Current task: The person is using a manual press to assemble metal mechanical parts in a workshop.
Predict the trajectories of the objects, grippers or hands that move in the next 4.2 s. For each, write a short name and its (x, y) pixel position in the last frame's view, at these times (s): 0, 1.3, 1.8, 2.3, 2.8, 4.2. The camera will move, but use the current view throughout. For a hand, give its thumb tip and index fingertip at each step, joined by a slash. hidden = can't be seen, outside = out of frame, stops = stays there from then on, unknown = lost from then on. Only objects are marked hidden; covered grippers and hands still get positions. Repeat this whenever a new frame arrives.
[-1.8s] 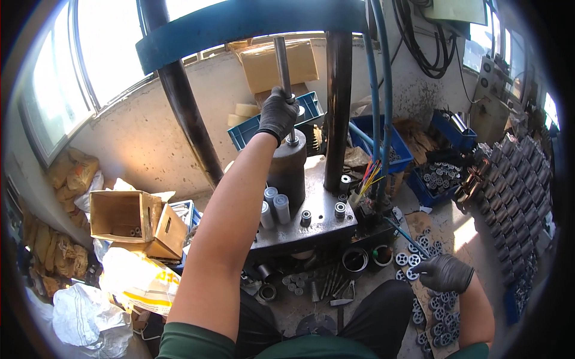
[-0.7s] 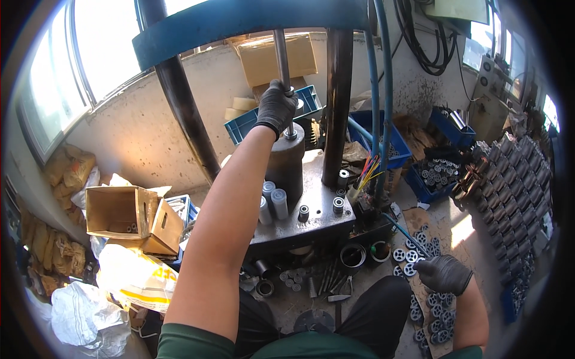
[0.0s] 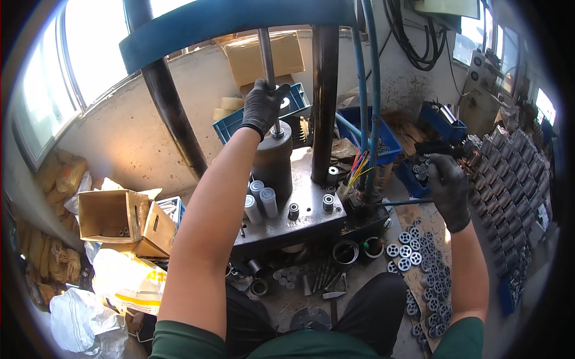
blue press lever with ball knob: (411, 202) (409, 212) (413, 225) stops
steel shaft with fitted gear wheel: (276, 109) (318, 238) (328, 271) (419, 285) (436, 348) hidden
long steel sleeve tube: (268, 58) (313, 201) stops
left hand: (287, 88)/(274, 91) (310, 211)/(322, 226) (322, 243)/(329, 256) (354, 266)/(361, 259) (257, 258)/(261, 255) (248, 246)/(250, 238)
right hand: (435, 166)/(433, 160) (432, 184)/(433, 180) (389, 266)/(394, 250) (438, 287)/(437, 284) (438, 347)/(441, 346) (405, 296)/(403, 291)

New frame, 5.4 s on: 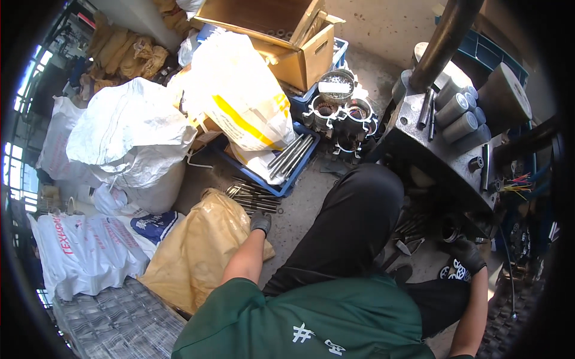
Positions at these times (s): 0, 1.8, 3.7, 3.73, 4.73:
steel shaft: hidden (284, 170) (478, 262) (475, 271) (416, 352)
left hand: (270, 215)/(265, 211) (272, 182)/(275, 180) (451, 232)/(461, 226) (448, 233)/(458, 228) (400, 225)/(405, 220)
right hand: (451, 250)/(449, 245) (489, 189)/(494, 182) (485, 256)/(475, 256) (483, 266)/(474, 267) (426, 346)/(423, 346)

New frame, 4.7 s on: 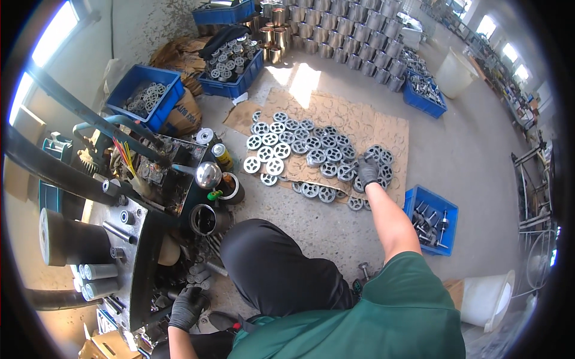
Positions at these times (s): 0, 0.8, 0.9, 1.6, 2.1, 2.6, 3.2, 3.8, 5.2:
blue press lever with ball knob: (190, 171) (190, 171) (190, 171) (190, 171) (190, 171) (170, 178) (177, 174) (176, 174) (203, 184)
long steel sleeve tube: (119, 232) (119, 232) (119, 232) (119, 232) (119, 232) (119, 232) (115, 234) (79, 230) hidden
steel shaft: (367, 163) (343, 165) (344, 164) (259, 192) (145, 227) (162, 251) (154, 242) (115, 267) (31, 226)
spoked metal gear wheel: hidden (335, 177) (335, 177) (312, 216) (173, 255) (199, 269) (182, 250) (124, 273) (42, 231)
left hand: (203, 300)/(199, 291) (198, 309)/(194, 302) (197, 312)/(200, 304) (202, 302)/(196, 292) (175, 274)/(159, 255) (186, 260)/(188, 252) (162, 241)/(171, 236) (122, 268)/(109, 258) unknown
right hand: (358, 155)/(359, 156) (329, 170)/(337, 166) (331, 170)/(335, 168) (309, 212)/(310, 203) (175, 249)/(169, 232) (178, 194)/(163, 174) (186, 195)/(186, 166) (191, 175)/(190, 165) (251, 223)/(255, 212)

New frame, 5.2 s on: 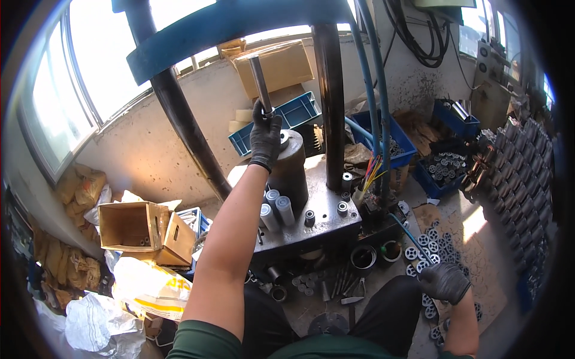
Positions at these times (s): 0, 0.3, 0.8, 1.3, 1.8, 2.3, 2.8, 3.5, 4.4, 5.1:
blue press lever with ball knob: (414, 241) (414, 240) (414, 239) (413, 238) (413, 238) (419, 195) (418, 233) stops
long steel sleeve tube: (261, 83) (262, 84) (262, 83) (262, 82) (263, 84) (266, 85) (264, 85) (262, 88) (264, 94) (266, 97)
left hand: (278, 120)/(260, 101) (275, 126)/(255, 100) (273, 126)/(258, 97) (272, 123)/(258, 95) (273, 126)/(256, 98) (280, 118)/(269, 109) (265, 112)/(271, 112) (265, 112)/(271, 114) (267, 121)/(273, 116) (268, 124)/(275, 118)
right hand: (422, 284)/(425, 281) (423, 283)/(427, 280) (425, 278)/(428, 276) (424, 278)/(431, 276) (426, 275)/(428, 272) (446, 151)/(443, 143) (437, 267)/(431, 263) (431, 271)/(433, 268) (434, 268)/(431, 262) (434, 274)/(430, 268)

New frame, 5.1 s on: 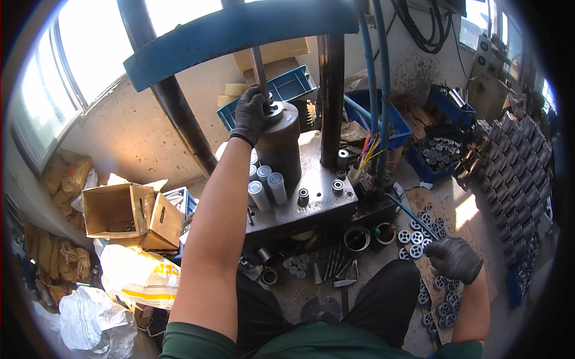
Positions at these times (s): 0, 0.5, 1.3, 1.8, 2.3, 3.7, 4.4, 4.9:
blue press lever with ball knob: (416, 219) (416, 216) (413, 175) (414, 164) (420, 165) (433, 210) stops
long steel sleeve tube: (259, 67) (259, 68) (259, 68) (259, 69) (259, 69) (259, 69) (248, 71) (217, 66)
spoked metal gear wheel: (271, 109) (272, 110) (272, 110) (270, 112) (270, 112) (270, 112) (264, 113) (263, 99)
small steel bushing: hidden hidden hidden hidden hidden (296, 147) (292, 123) (285, 116)
left hand: (260, 96)/(268, 91) (261, 96)/(268, 91) (261, 96)/(268, 92) (240, 98)/(243, 93) (289, 132)/(285, 118) (296, 149)/(293, 128) (263, 103)/(258, 99) (256, 84)/(244, 78)
right hand: (433, 260)/(429, 254) (435, 252)/(430, 243) (440, 112)/(439, 108) (423, 101)/(423, 102) (427, 109)/(429, 111) (296, 171)/(299, 151) (289, 130)/(293, 130) (305, 126)/(304, 123)

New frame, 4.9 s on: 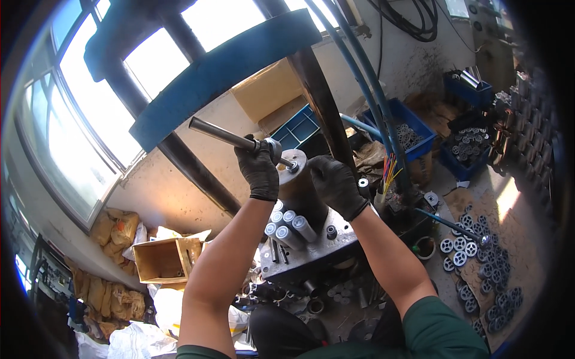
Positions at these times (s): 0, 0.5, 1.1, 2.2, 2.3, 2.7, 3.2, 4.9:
blue press lever with ball knob: (452, 225) (439, 216) (436, 184) (439, 222) (439, 224) (445, 237) (444, 233) (441, 230)
long steel sleeve tube: (222, 135) (226, 132) (232, 124) (261, 93) stops
steel shaft: (277, 159) (278, 157) (282, 152) (292, 145) stops
spoked metal gear wheel: (272, 152) (273, 149) (278, 145) (289, 132) stops
left hand: (262, 140)/(251, 137) (265, 141)/(254, 138) (269, 136)/(260, 134) (284, 121)/(279, 118) (284, 122)/(278, 119) (284, 120)/(277, 117) (283, 121)/(278, 119) (281, 112)/(282, 120)
right hand: (313, 169)/(311, 167) (432, 216)/(436, 211) (427, 130)/(433, 125) (457, 252)/(455, 245) (456, 257)/(454, 249) (457, 287)/(460, 281) (464, 274)/(457, 268) (459, 265)/(452, 260)

